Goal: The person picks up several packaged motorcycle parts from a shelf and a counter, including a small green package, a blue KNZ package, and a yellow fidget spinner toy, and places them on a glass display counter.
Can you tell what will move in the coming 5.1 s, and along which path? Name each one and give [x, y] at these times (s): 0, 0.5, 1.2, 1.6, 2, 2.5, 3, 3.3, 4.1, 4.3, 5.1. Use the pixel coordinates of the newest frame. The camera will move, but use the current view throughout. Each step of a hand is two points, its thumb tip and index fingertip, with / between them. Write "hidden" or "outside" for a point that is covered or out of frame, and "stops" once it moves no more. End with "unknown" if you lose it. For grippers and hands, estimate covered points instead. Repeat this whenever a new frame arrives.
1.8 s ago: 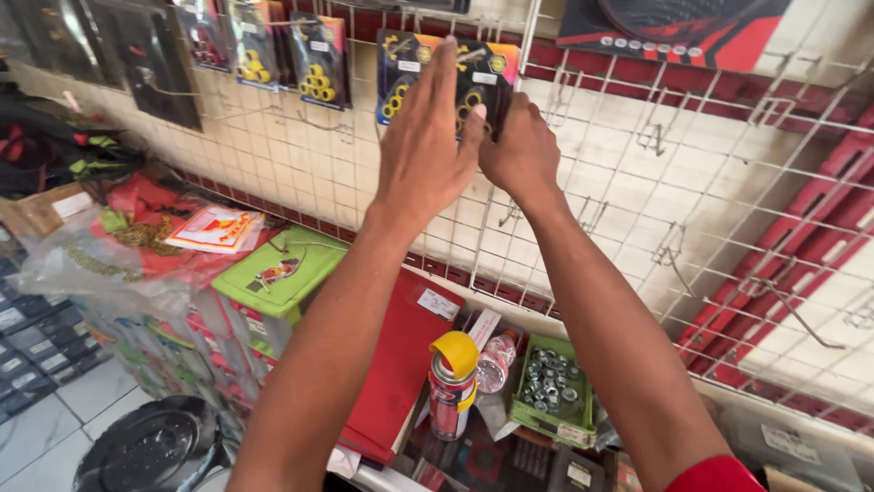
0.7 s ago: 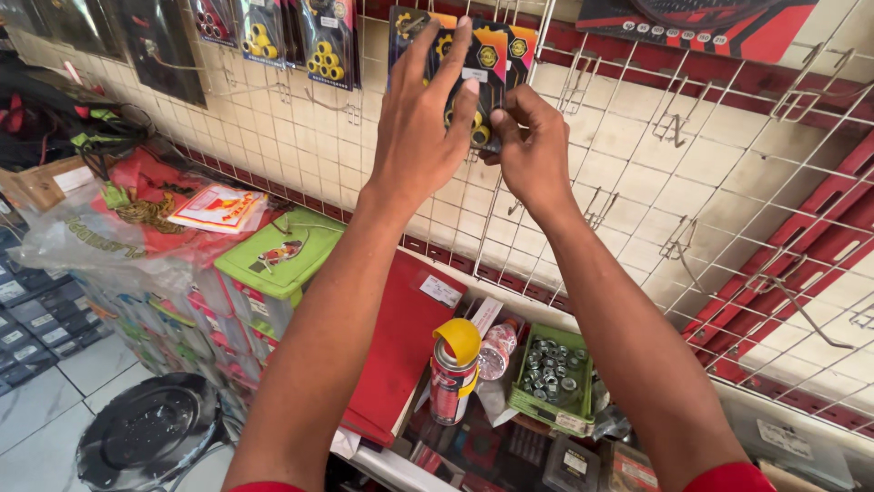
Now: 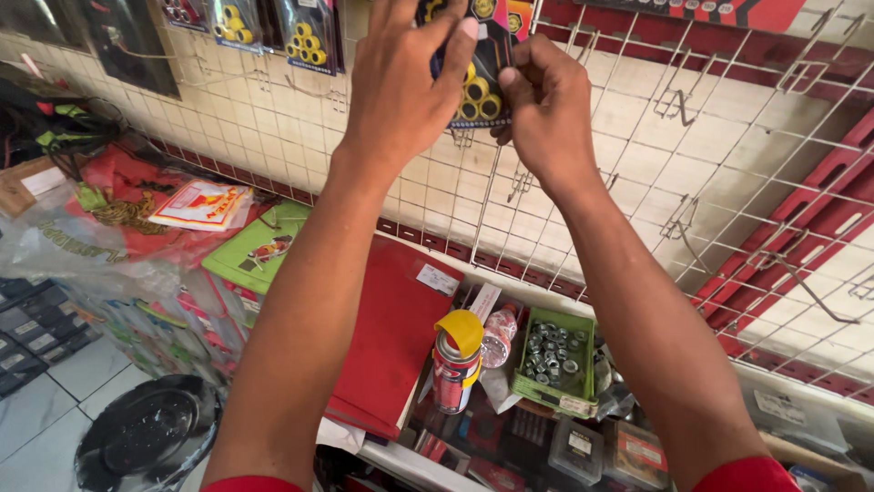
black blister pack of yellow rollers: [472, 63] [468, 61] [466, 58] [444, 75] [386, 147] [258, 349] outside outside hidden hidden hidden
left hand: [471, 31]/[461, 5] [468, 34]/[464, 9] [460, 30]/outside [440, 50]/outside [390, 178]/[387, 162] [265, 372]/[179, 305] outside outside unknown
right hand: [504, 71]/[502, 77] [491, 76]/[482, 78] [494, 64]/[486, 66] [468, 90]/[461, 91] [427, 160]/[420, 165] [289, 357]/[284, 340] outside outside unknown

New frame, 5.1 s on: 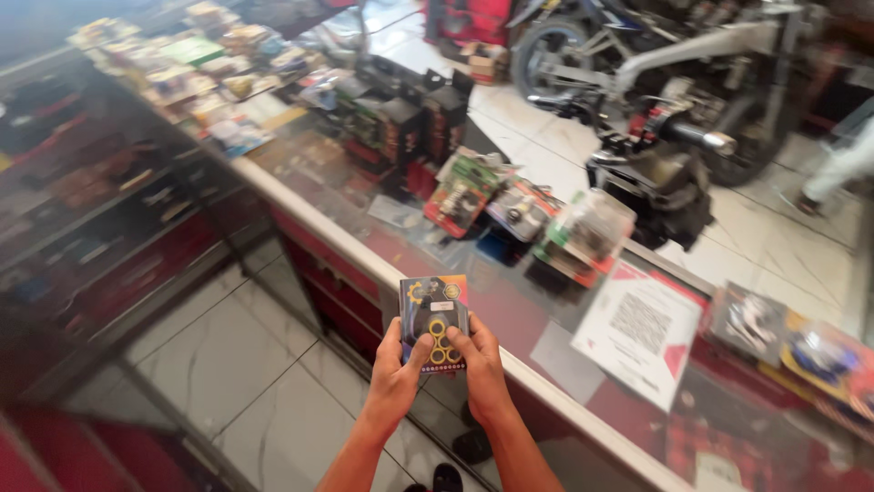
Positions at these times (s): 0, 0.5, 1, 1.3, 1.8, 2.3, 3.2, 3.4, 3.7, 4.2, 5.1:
black blister pack of yellow rollers: [436, 324] [404, 307] [290, 274] [238, 233] [241, 155] [254, 128] [253, 116] [251, 116] [246, 113] [232, 105] [243, 141]
left hand: [430, 333]/[430, 325] [393, 324]/[394, 324] [284, 293]/[290, 289] [233, 256]/[235, 249] [231, 175]/[230, 160] [249, 146]/[243, 134] [236, 167]/[240, 128] [231, 162]/[240, 126] [223, 161]/[236, 126] [211, 159]/[219, 122] [344, 307]/[375, 280]
right hand: [452, 330]/[443, 313] [416, 309]/[409, 307] [305, 277]/[303, 276] [256, 241]/[257, 243] [250, 193]/[294, 146] [255, 163]/[279, 135] [246, 148]/[274, 131] [245, 146]/[275, 127] [244, 145]/[270, 125] [233, 139]/[262, 122] [349, 318]/[381, 307]

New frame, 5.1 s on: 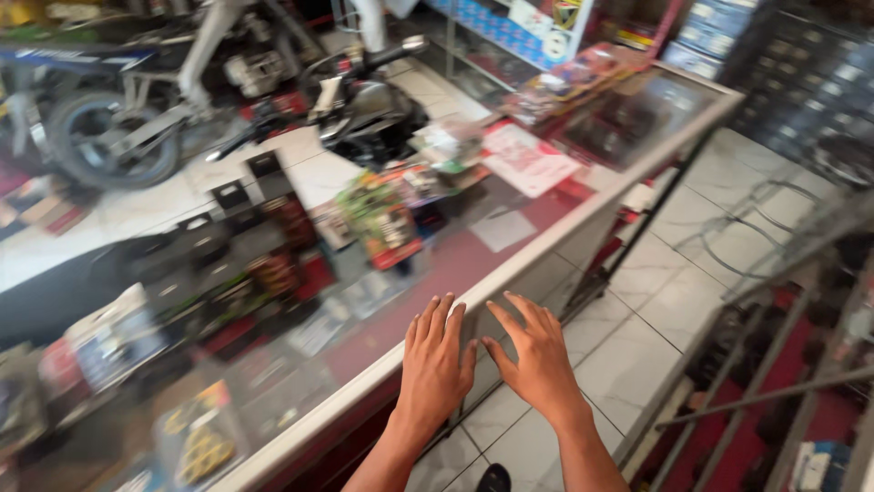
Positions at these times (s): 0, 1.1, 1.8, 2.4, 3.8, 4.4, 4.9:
left hand: [472, 344]/[459, 304] [817, 307]/[835, 279] outside outside outside outside outside
right hand: [485, 340]/[489, 303] [824, 323]/[855, 305] outside outside outside outside outside

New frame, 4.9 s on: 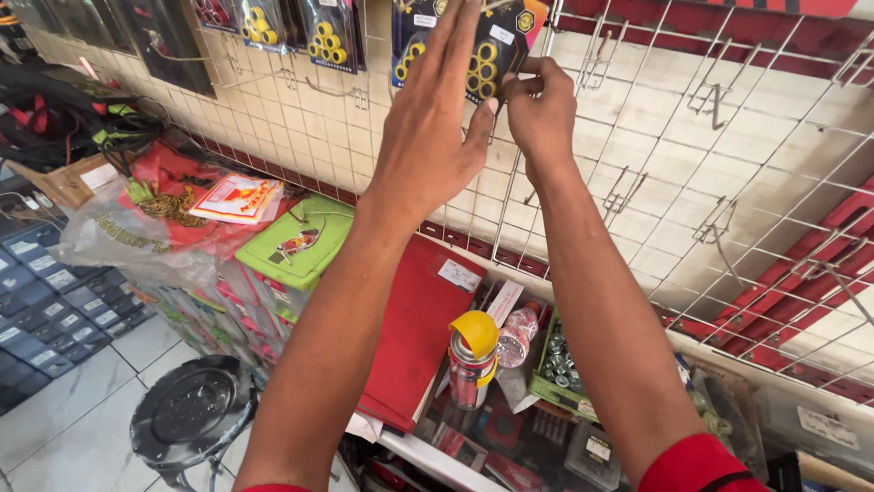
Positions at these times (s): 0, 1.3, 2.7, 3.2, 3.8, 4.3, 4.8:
black blister pack of yellow rollers: [498, 51] [505, 63] [488, 80] [411, 182] outside outside hidden
left hand: [488, 106]/outside [466, 99]/outside [449, 87]/[445, 13] [367, 176]/[390, 186] outside outside unknown
right hand: [510, 77]/[517, 68] [535, 56]/[529, 56] [524, 91]/[520, 86] [457, 178]/[452, 178] [259, 466]/[251, 484] outside unknown

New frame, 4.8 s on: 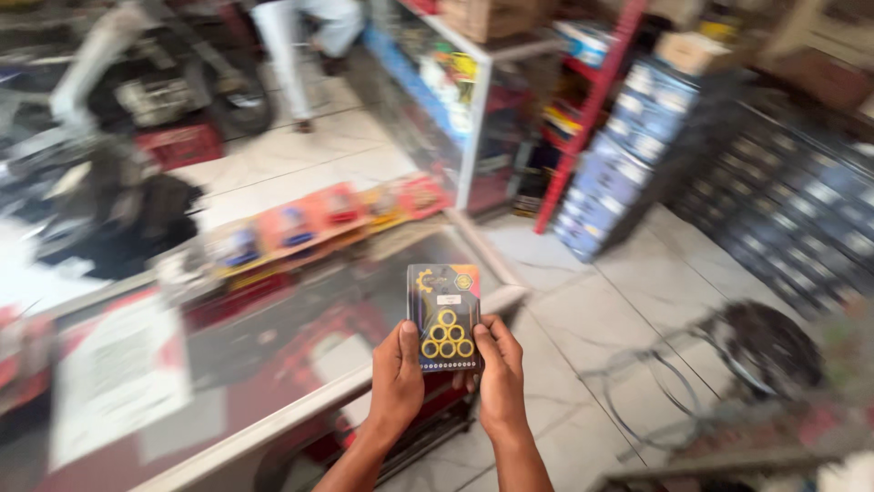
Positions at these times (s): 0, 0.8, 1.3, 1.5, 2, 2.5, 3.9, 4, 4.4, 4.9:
black blister pack of yellow rollers: [445, 317] outside outside outside outside outside outside outside outside outside
left hand: [411, 324]/[427, 347] outside outside outside outside outside outside outside outside outside
right hand: [480, 325]/[465, 330] outside outside outside outside outside outside outside outside outside

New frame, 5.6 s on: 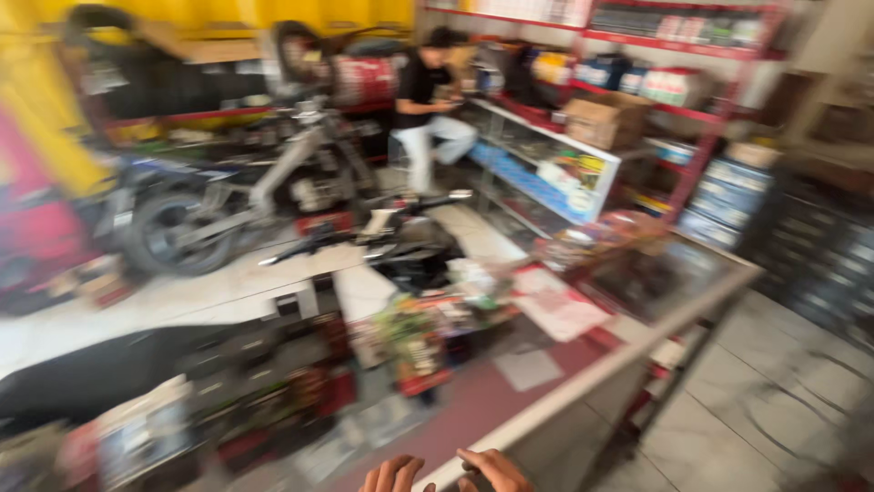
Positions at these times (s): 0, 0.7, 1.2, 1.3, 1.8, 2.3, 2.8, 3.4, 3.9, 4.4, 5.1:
left hand: [431, 479]/[418, 459] [735, 477]/[742, 446] [850, 434]/[864, 411] [861, 423]/outside outside outside outside outside outside outside outside
right hand: [464, 473]/[464, 449] [760, 471]/[775, 447] [864, 437]/outside outside outside outside outside outside outside outside outside

